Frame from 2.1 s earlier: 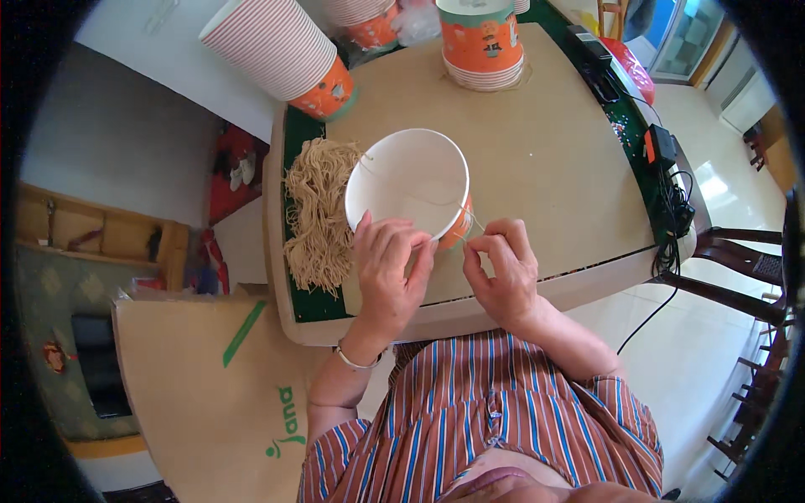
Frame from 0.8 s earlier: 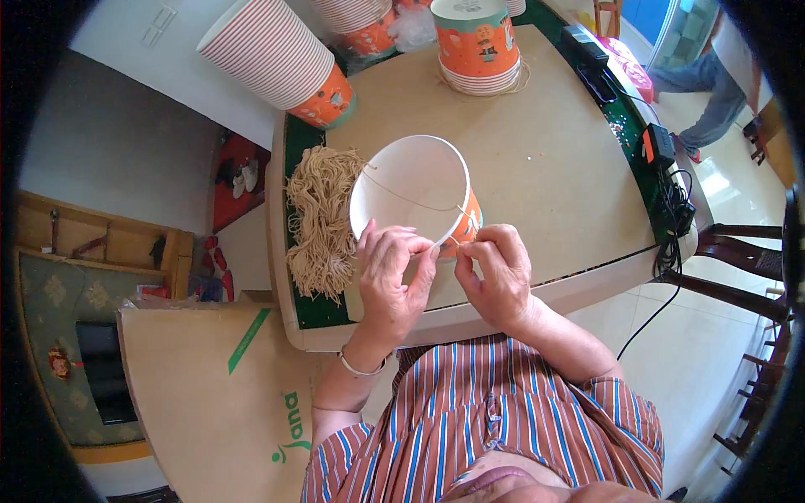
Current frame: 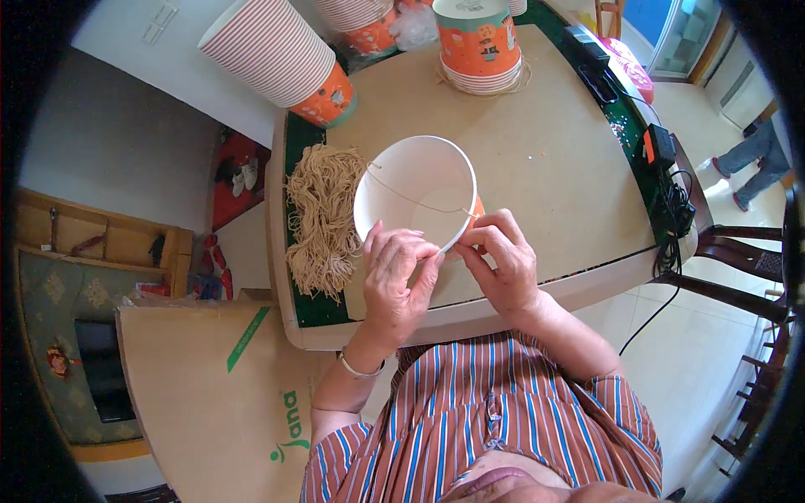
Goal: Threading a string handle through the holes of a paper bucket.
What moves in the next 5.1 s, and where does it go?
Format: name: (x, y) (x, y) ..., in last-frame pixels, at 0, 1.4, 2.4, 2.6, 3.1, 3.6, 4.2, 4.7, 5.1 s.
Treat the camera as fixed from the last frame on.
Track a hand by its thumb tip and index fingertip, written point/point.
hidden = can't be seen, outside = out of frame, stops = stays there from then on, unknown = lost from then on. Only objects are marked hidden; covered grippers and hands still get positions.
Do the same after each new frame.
orange paper bucket with white interior: (416, 196) (446, 230) (430, 251) (427, 247) (420, 242) (429, 239) stops
beige string handle: (455, 211) (474, 259) (466, 278) (455, 276) (453, 261) (474, 264) (456, 265) (457, 267) (465, 266)
left hand: (438, 257)/(433, 253) (470, 296)/(474, 285) (442, 283)/(443, 277) (426, 276)/(429, 272) (435, 285)/(436, 272) (462, 271)/(468, 244) (440, 274)/(448, 265) (449, 265)/(452, 245) (468, 285)/(460, 267)
right hand: (461, 247)/(467, 239) (496, 300)/(487, 283) (485, 296)/(481, 274) (485, 291)/(476, 271) (458, 285)/(460, 275) (484, 271)/(487, 266) (473, 273)/(477, 266) (468, 271)/(470, 266) (469, 266)/(471, 259)

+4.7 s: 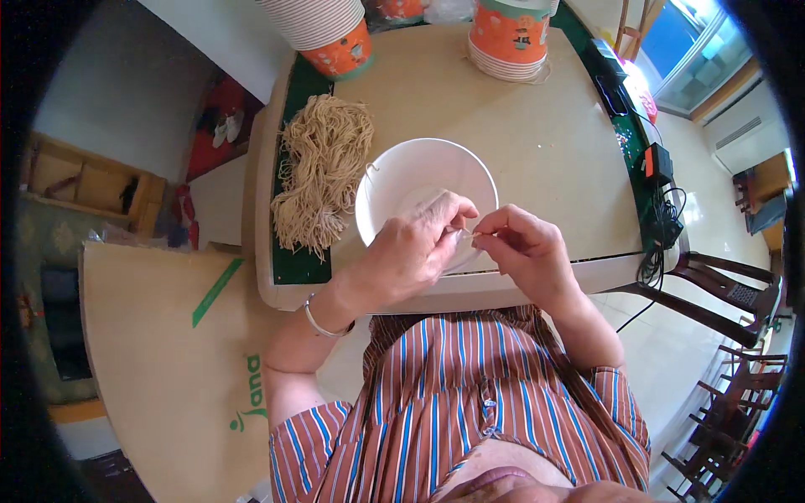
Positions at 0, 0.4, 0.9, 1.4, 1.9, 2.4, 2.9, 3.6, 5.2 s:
beige string handle: (469, 233) (476, 234) (473, 238) (475, 238) (477, 240) (482, 242) (488, 248) (475, 245) (479, 235)
left hand: (462, 230)/(469, 210) (477, 254)/(471, 234) (474, 247)/(467, 237) (476, 249)/(472, 239) (476, 244)/(470, 241) (472, 246)/(469, 242) (471, 248)/(468, 244) (467, 249)/(468, 245) (463, 254)/(471, 231)
right hand: (478, 240)/(481, 235) (481, 234)/(484, 227) (486, 241)/(485, 234) (484, 244)/(486, 234) (488, 238)/(492, 232) (495, 229)/(500, 226) (518, 219)/(520, 218) (485, 254)/(486, 237) (492, 251)/(496, 243)

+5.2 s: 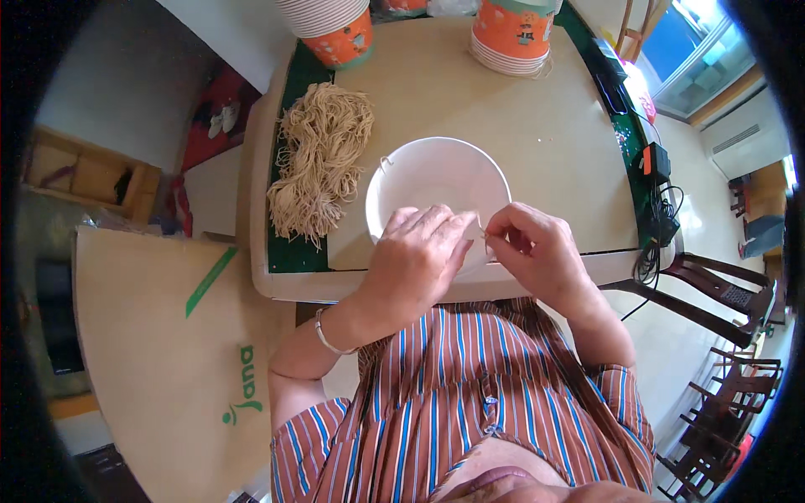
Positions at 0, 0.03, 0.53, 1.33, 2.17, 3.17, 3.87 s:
beige string handle: (479, 225) (480, 224) (479, 233) (481, 238) (482, 245) (480, 241) (474, 234)
left hand: (463, 244)/(471, 221) (464, 242)/(473, 218) (467, 244)/(464, 237) (473, 246)/(473, 238) (472, 250)/(472, 244) (469, 248)/(467, 244) (457, 250)/(460, 246)
right hand: (492, 241)/(497, 234) (492, 241)/(496, 234) (486, 239)/(492, 234) (488, 244)/(495, 238) (485, 244)/(484, 245) (488, 250)/(491, 250) (487, 255)/(491, 248)

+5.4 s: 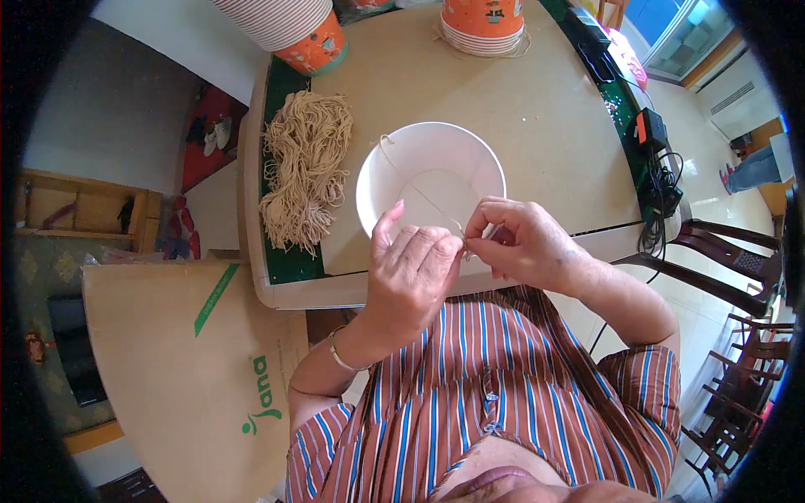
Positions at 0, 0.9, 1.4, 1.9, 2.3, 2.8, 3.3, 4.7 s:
beige string handle: (455, 225) (455, 224) (455, 225) (457, 225) (458, 224) (465, 234) stops
left hand: (454, 254)/(456, 242) (450, 247)/(450, 236) (456, 251)/(451, 244) (455, 249)/(454, 240) (455, 248)/(456, 238) (448, 234)/(455, 223) (456, 244)/(459, 235) (456, 243)/(454, 236)

